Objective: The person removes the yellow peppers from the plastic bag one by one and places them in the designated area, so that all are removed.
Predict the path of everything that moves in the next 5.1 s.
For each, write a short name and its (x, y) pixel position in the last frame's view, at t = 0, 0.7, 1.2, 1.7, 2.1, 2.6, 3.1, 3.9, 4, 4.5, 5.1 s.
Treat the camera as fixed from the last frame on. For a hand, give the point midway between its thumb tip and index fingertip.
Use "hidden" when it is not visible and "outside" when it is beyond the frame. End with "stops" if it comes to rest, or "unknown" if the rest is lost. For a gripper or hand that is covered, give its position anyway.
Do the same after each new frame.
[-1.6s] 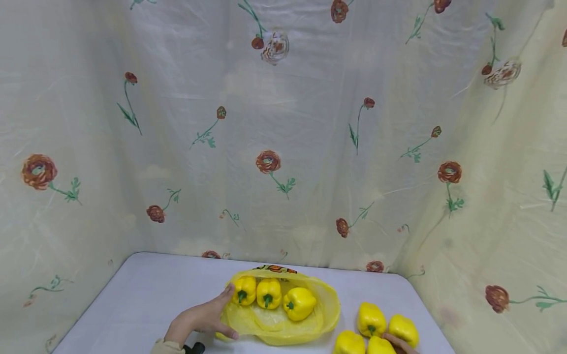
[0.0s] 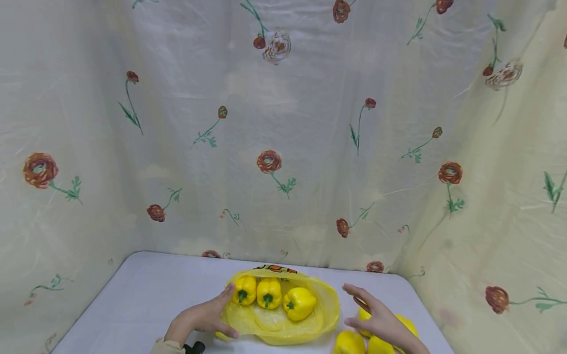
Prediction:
right hand: (345, 292) (323, 279) (314, 274) (306, 276) (305, 283) (306, 285) (303, 288) (299, 290) stops

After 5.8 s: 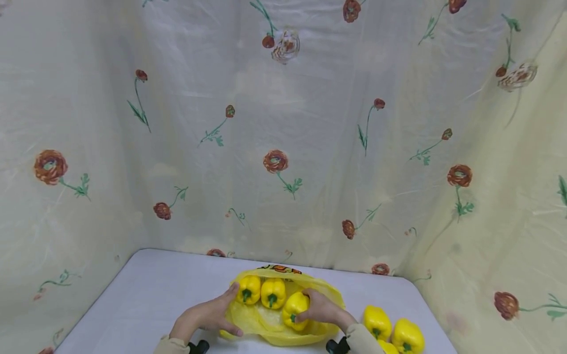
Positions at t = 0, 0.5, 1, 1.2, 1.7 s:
yellow bell pepper: (296, 311) (297, 312) (299, 308) (302, 307) (313, 308)
right hand: (303, 297) (302, 298) (304, 296) (306, 295) (319, 295)

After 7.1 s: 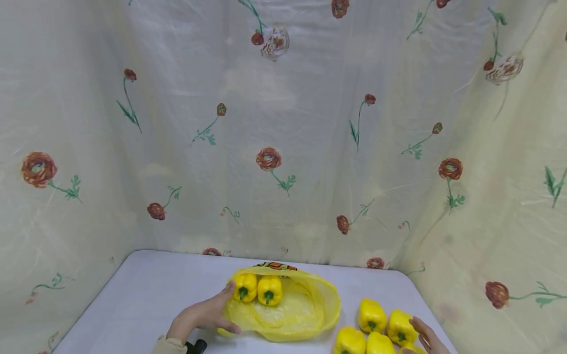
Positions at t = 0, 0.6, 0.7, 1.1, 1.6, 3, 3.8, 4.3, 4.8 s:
right hand: (402, 320) (368, 300) (361, 298) (337, 294) (313, 287) (284, 271) (281, 269) stops

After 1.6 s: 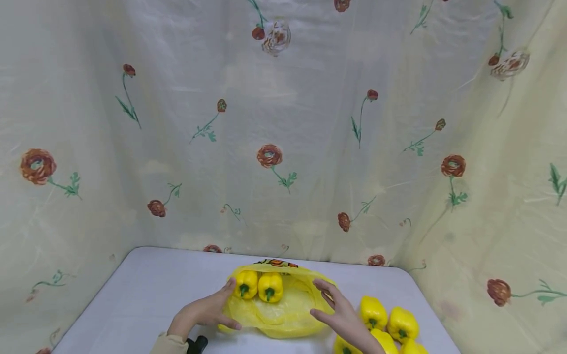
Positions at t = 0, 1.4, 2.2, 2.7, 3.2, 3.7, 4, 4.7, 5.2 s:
yellow bell pepper: (270, 287) (270, 287) (270, 287) (271, 288) (271, 288) (271, 290) (271, 292) (268, 297) (268, 300)
right hand: (315, 284) (285, 269) (282, 267) (281, 267) (280, 268) (277, 272) (277, 274) (276, 281) (276, 282)

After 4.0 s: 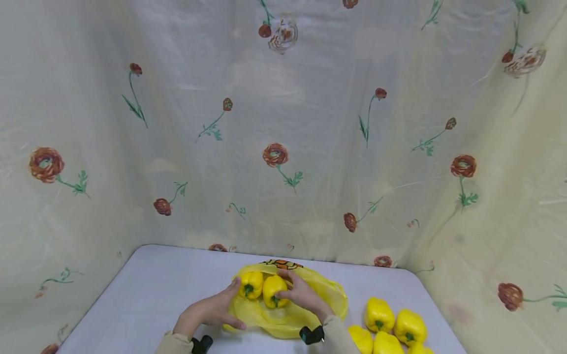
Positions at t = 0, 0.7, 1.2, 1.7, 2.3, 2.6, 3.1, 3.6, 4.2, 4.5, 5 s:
yellow bell pepper: (276, 292) (273, 297) (273, 300) (272, 303) (270, 306) (270, 307) (270, 306) (271, 306) (273, 304) (273, 302) (275, 306)
right hand: (282, 274) (280, 281) (280, 282) (279, 285) (277, 292) stops

